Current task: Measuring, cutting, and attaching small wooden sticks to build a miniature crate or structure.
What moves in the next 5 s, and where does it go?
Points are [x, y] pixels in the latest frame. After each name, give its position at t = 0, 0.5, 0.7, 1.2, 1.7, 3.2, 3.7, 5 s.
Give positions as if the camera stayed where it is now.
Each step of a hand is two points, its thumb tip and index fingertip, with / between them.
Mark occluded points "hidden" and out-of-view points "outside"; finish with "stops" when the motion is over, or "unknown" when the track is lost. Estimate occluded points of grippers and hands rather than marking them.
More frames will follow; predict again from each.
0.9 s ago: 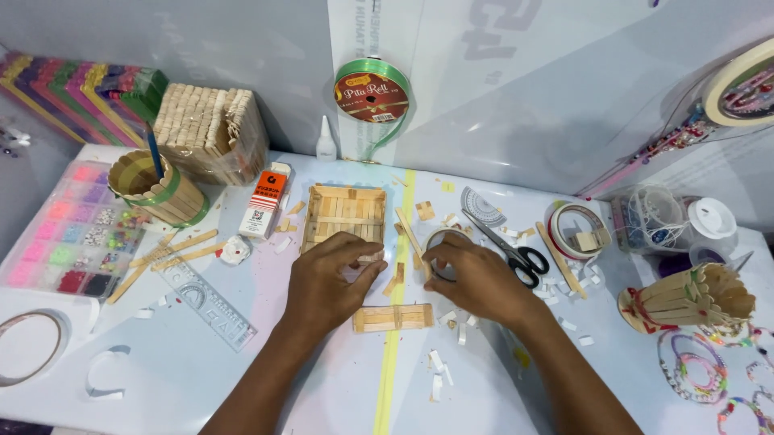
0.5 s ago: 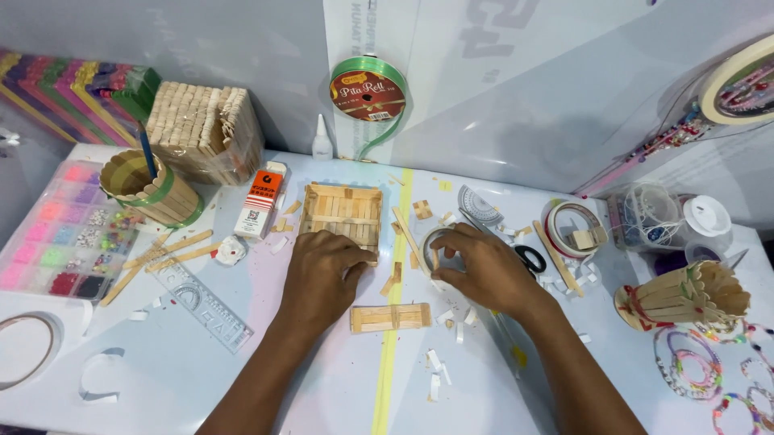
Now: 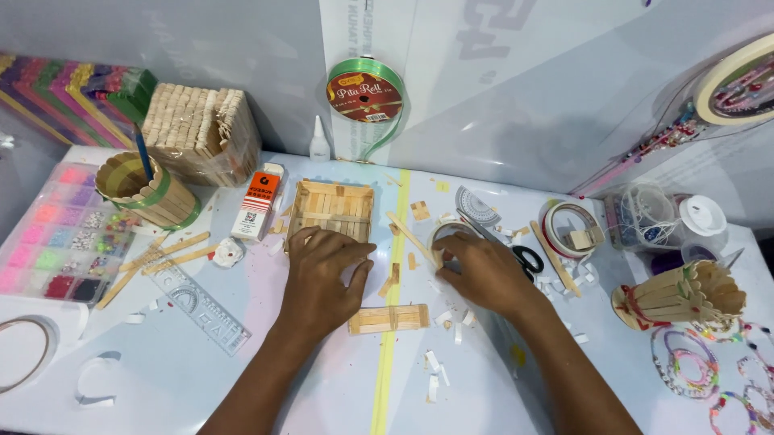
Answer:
small cut wooden piece: [411, 261] [415, 274] [409, 275] [403, 269] [391, 272] [416, 285] stops
flat wooden craft stick: [171, 249] [171, 249] [171, 249] [171, 249] [171, 249] [178, 225] [197, 223] [307, 234]
white tape backing scrap: [336, 283] [301, 303] stops
left hand: [365, 264]/[373, 251] [376, 291]/[400, 279] [376, 290]/[390, 282] [372, 259]/[378, 247] [393, 282]/[391, 235] [177, 230]/[178, 220] [196, 214]/[190, 174] [307, 221]/[301, 200]
right hand: [443, 270]/[437, 249] [419, 289]/[413, 266] [414, 286]/[407, 264] [410, 286]/[401, 260] [394, 296]/[390, 268] [417, 302]/[416, 275] stops

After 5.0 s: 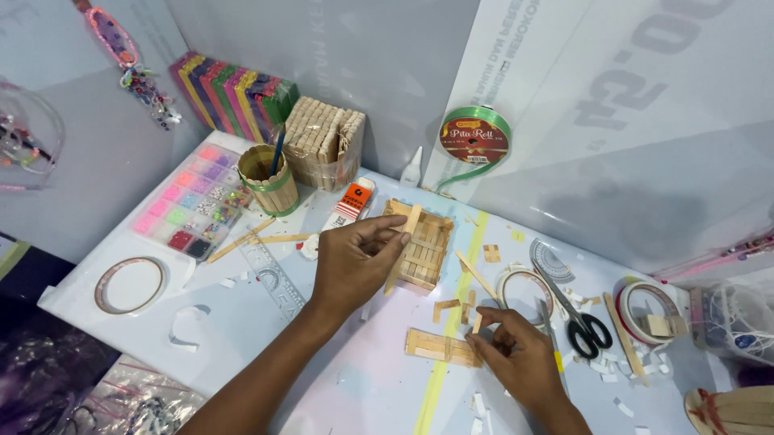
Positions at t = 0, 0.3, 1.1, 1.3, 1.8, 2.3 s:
flat wooden craft stick: [403, 248] [357, 232] [343, 244] stops
flat wooden craft stick: [283, 238] [283, 238] [296, 225] [310, 217] [353, 227] [359, 255]
long thin wooden stick: [241, 240] [241, 240] [241, 240] [241, 240] [241, 240] [255, 227]
left hand: [406, 237]/[404, 217] [360, 223]/[356, 205] [285, 232]/[293, 223] [308, 221]/[307, 211] [352, 230]/[348, 218] [246, 234]/[246, 243]

